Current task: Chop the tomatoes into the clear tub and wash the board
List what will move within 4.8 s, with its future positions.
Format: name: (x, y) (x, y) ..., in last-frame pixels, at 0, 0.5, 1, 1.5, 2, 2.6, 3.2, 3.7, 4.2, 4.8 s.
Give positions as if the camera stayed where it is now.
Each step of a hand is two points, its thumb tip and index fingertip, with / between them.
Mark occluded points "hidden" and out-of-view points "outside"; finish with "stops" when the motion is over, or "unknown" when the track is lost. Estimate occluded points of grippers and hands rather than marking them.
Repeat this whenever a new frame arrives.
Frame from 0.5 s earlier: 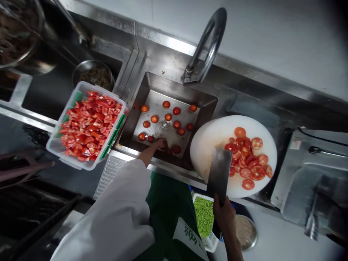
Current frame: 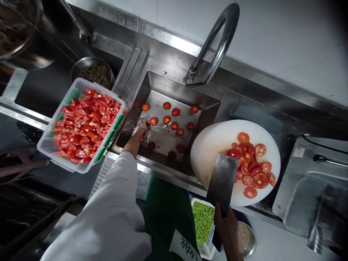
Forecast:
steel cleaver: (222, 185) (223, 185) (221, 185) (219, 185) (219, 185) (221, 189) (223, 193) (223, 190) (226, 189) (228, 190)
whole red tomato: hidden (163, 128) (198, 124) (243, 130) (237, 130) stops
whole red tomato: hidden (161, 136) (193, 136) (227, 141) (223, 151) stops
whole red tomato: hidden hidden hidden hidden hidden hidden hidden (167, 147) (221, 167) (228, 172)
whole red tomato: hidden hidden hidden hidden hidden hidden hidden (161, 152) (211, 165) (214, 163)
left hand: (153, 124)/(150, 123) (163, 124)/(165, 128) (198, 117)/(199, 120) (244, 137)/(248, 128) (232, 147)/(241, 141) (185, 123)/(186, 121) unknown
right hand: (216, 203)/(217, 208) (216, 201)/(218, 206) (220, 206)/(218, 207) (217, 208)/(214, 210) (217, 208)/(214, 209) (218, 210)/(215, 211) (218, 210)/(217, 212) (218, 209)/(216, 209) (223, 211)/(219, 213) (226, 213)/(221, 214)

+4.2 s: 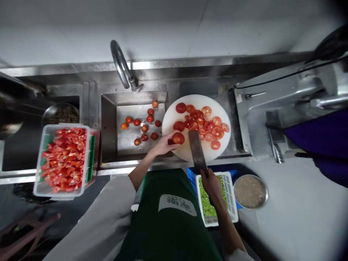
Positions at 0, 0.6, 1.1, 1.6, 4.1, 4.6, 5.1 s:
steel cleaver: (198, 154) (200, 154) (202, 155) (204, 157) (204, 157) stops
whole red tomato: (178, 138) (191, 140) stops
whole red tomato: (171, 141) (180, 139) stops
whole red tomato: hidden hidden hidden hidden (153, 140) (156, 149) (157, 142)
left hand: (179, 145)/(179, 132) (180, 143)/(181, 139) (159, 137)/(159, 135) (163, 134)/(158, 132) (154, 136)/(153, 139) (161, 141)/(158, 142) (162, 141)/(159, 138)

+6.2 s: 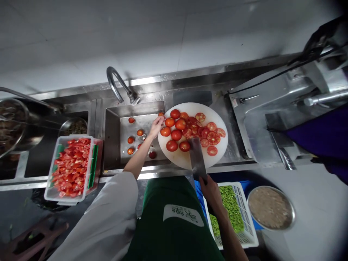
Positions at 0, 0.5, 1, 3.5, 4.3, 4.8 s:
steel cleaver: (197, 159) (199, 162) (203, 163) (205, 166) (202, 162) (201, 162)
whole red tomato: hidden hidden hidden hidden (149, 149) (148, 138)
whole red tomato: hidden hidden hidden hidden (144, 162) (151, 149)
left hand: (165, 118)/(168, 119) (150, 127)/(153, 127) unknown
right hand: (201, 178)/(201, 179) (202, 178)/(202, 180) (203, 181)/(206, 183) (205, 183)/(207, 186) (204, 180)/(205, 182) (203, 180)/(204, 181)

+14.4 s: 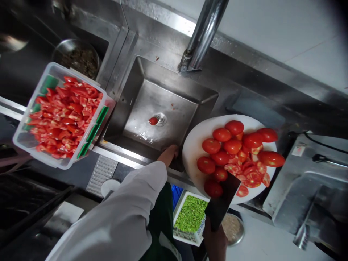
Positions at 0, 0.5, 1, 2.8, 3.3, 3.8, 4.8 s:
steel cleaver: (222, 201) (222, 199) (219, 198) (281, 218) (296, 207) stops
whole red tomato: (153, 121) (153, 121) (153, 121) (153, 121) (153, 121) (153, 137) (219, 179)
right hand: (207, 212)/(207, 219) (207, 212)/(207, 218) (207, 215)/(207, 216) (262, 228)/(269, 228) (275, 218)/(274, 210) unknown

